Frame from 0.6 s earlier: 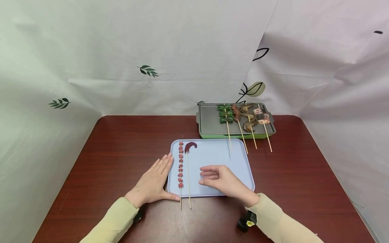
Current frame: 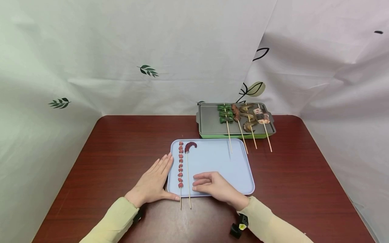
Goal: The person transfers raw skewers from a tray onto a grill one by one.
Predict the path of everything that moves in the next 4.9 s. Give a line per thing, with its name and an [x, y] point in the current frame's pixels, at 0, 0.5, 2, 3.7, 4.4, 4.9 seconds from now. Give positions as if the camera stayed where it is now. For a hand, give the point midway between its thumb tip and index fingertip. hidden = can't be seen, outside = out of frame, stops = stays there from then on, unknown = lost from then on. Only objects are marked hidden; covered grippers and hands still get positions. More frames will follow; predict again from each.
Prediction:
octopus tentacle skewer: [188, 169] [188, 169] [192, 168] [199, 155] [209, 134] [212, 123]
right hand: [190, 185] [187, 186] [191, 184] [202, 174] [210, 154] [212, 136]

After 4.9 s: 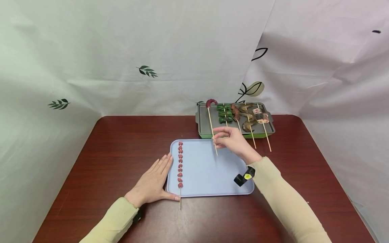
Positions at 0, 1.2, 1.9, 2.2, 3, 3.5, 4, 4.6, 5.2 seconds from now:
right hand: [211, 136] [211, 134] [211, 135] [210, 136] [206, 148] [201, 161] [187, 185] [181, 191] [181, 190]

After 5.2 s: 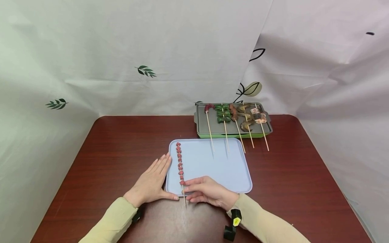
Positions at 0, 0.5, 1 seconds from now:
red meat chunk skewer: [181, 170] [185, 165] [201, 129]
right hand: [180, 190] [185, 187] [200, 154]

